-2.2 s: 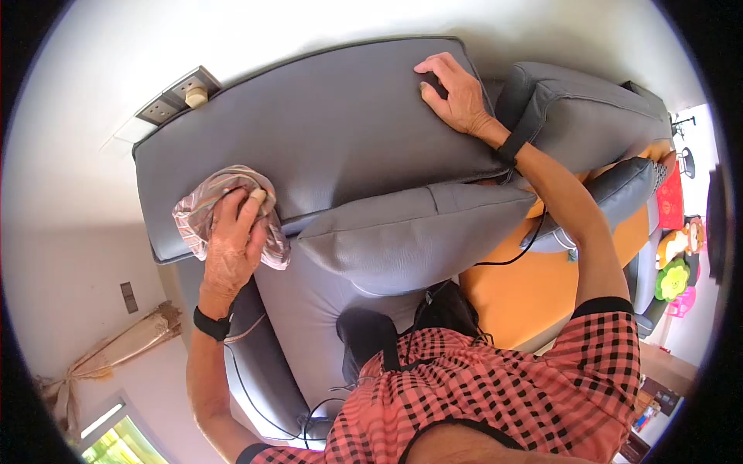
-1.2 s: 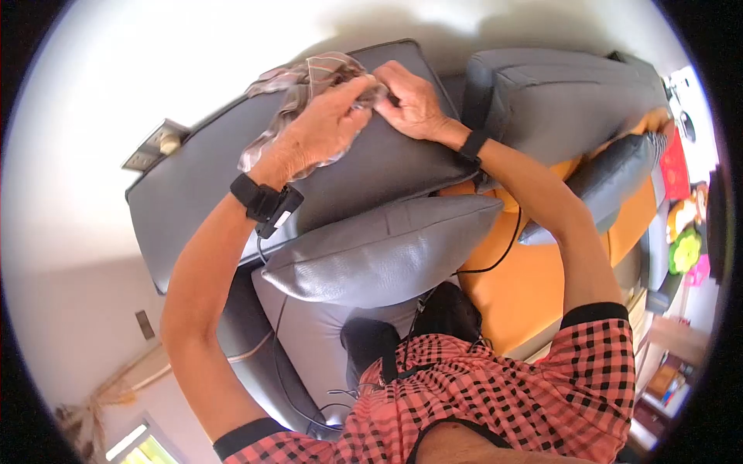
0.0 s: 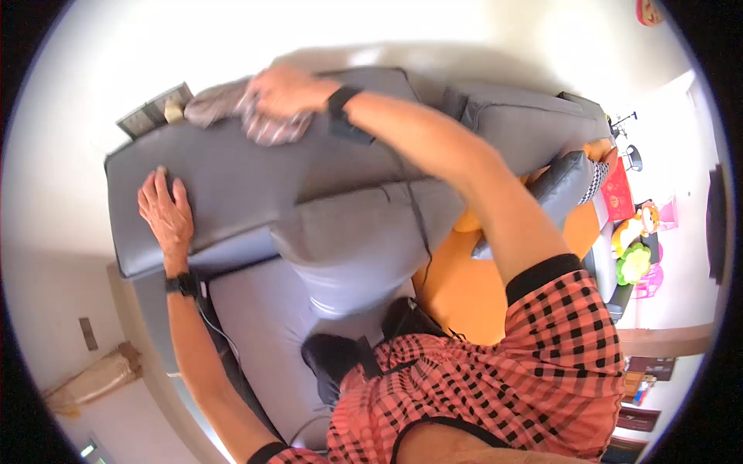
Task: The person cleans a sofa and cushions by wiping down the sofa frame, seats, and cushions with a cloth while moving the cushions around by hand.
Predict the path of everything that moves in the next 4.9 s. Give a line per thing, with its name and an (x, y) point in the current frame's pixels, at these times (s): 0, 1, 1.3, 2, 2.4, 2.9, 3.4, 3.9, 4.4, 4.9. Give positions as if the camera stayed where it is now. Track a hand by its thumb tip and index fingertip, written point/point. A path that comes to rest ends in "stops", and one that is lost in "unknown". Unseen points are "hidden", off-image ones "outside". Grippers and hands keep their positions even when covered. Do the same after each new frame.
striped cloth: (261, 113) (345, 150) (259, 210) (312, 222) (385, 206) (399, 287) (419, 285) (404, 298) (422, 292) (382, 183)
gray cushion with two white stripes: (362, 246) (362, 246) (362, 246) (362, 246) (371, 262) (377, 233) (406, 220) (400, 227) (408, 232) (283, 205)
left hand: (177, 182)/(161, 166) (176, 182)/(160, 166) (172, 182)/(158, 166) (294, 261)/(271, 234) (342, 249)/(314, 229) (329, 254)/(316, 248) (371, 243)/(358, 205) (430, 227)/(436, 175) (422, 247)/(434, 195) (122, 170)/(124, 166)
right hand: (261, 104)/(258, 100) (343, 128)/(347, 117) (308, 236)/(301, 221) (365, 226)/(343, 215) (412, 238)/(406, 222) (412, 292)/(402, 287) (424, 286)/(425, 271) (410, 292)/(412, 277) (430, 284)/(432, 270) (380, 217)/(372, 179)

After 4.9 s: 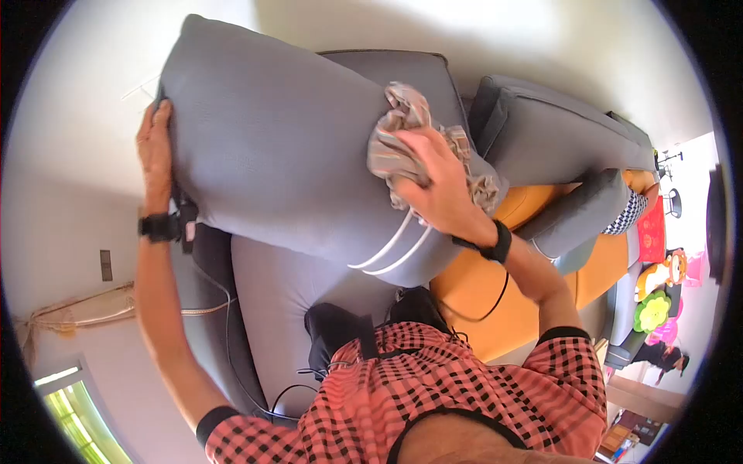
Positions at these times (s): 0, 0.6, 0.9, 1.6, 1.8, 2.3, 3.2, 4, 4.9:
striped cloth: (416, 151) (267, 75) (240, 94) (451, 217) (465, 212) (459, 216) (440, 224) (237, 27) (456, 232)
gray cushion with two white stripes: (313, 157) (325, 175) (333, 179) (329, 158) (319, 153) (345, 146) (352, 137) (347, 170) (352, 186)
left hand: (164, 101)/(167, 100) (177, 86)/(180, 89) (179, 95)/(186, 88) (172, 97)/(174, 88) (166, 92)/(174, 88) (193, 84)/(183, 80) (202, 65)/(182, 67) (220, 94)/(196, 93) (234, 89)/(211, 75)
right hand: (405, 179)/(402, 136) (202, 51)/(210, 32) (212, 133)/(194, 123) (434, 271)/(427, 259) (432, 271)/(437, 253) (428, 275)/(429, 253) (409, 275)/(409, 251) (224, 48)/(213, 44) (468, 253)/(463, 241)

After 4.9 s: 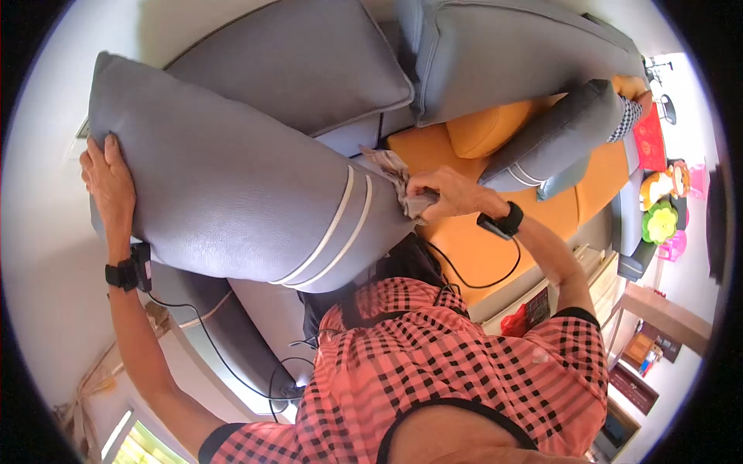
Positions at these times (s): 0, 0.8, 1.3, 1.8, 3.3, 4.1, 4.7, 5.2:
striped cloth: (406, 188) (173, 169) (420, 206) (457, 204) (145, 83) (215, 122) (113, 70) (120, 148)
gray cushion with two white stripes: (250, 186) (232, 241) (256, 195) (248, 192) (224, 190) (218, 191) (230, 184) (245, 188)
left hand: (110, 141)/(93, 135) (117, 125)/(107, 115) (115, 136)/(110, 118) (115, 131)/(105, 123) (108, 126)/(105, 115) (107, 125)/(98, 114) (116, 119)/(110, 109) (141, 134)/(132, 114)
right hand: (425, 212)/(416, 198) (274, 238)/(243, 227) (415, 237)/(412, 221) (438, 190)/(436, 180) (124, 49)/(148, 25) (269, 171)/(247, 134) (81, 66)/(101, 37) (95, 88)/(90, 86)

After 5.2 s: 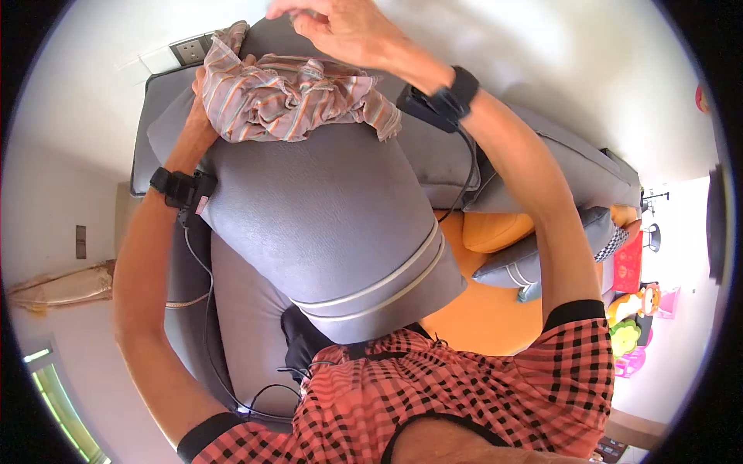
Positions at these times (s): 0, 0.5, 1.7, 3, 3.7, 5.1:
striped cloth: (290, 99) (290, 99) (216, 77) hidden (275, 317) hidden
gray cushion with two white stripes: (319, 197) (315, 202) (306, 194) (334, 232) (332, 228) hidden
left hand: (253, 94)/(254, 72) (200, 83)/(194, 56) (191, 87)/(188, 52) (218, 235)/(190, 213) (275, 311)/(275, 305) unknown
right hand: (287, 25)/(275, 18) (297, 55)/(284, 41) (307, 44)/(296, 30) (302, 39)/(295, 34) (305, 43)/(302, 30) unknown

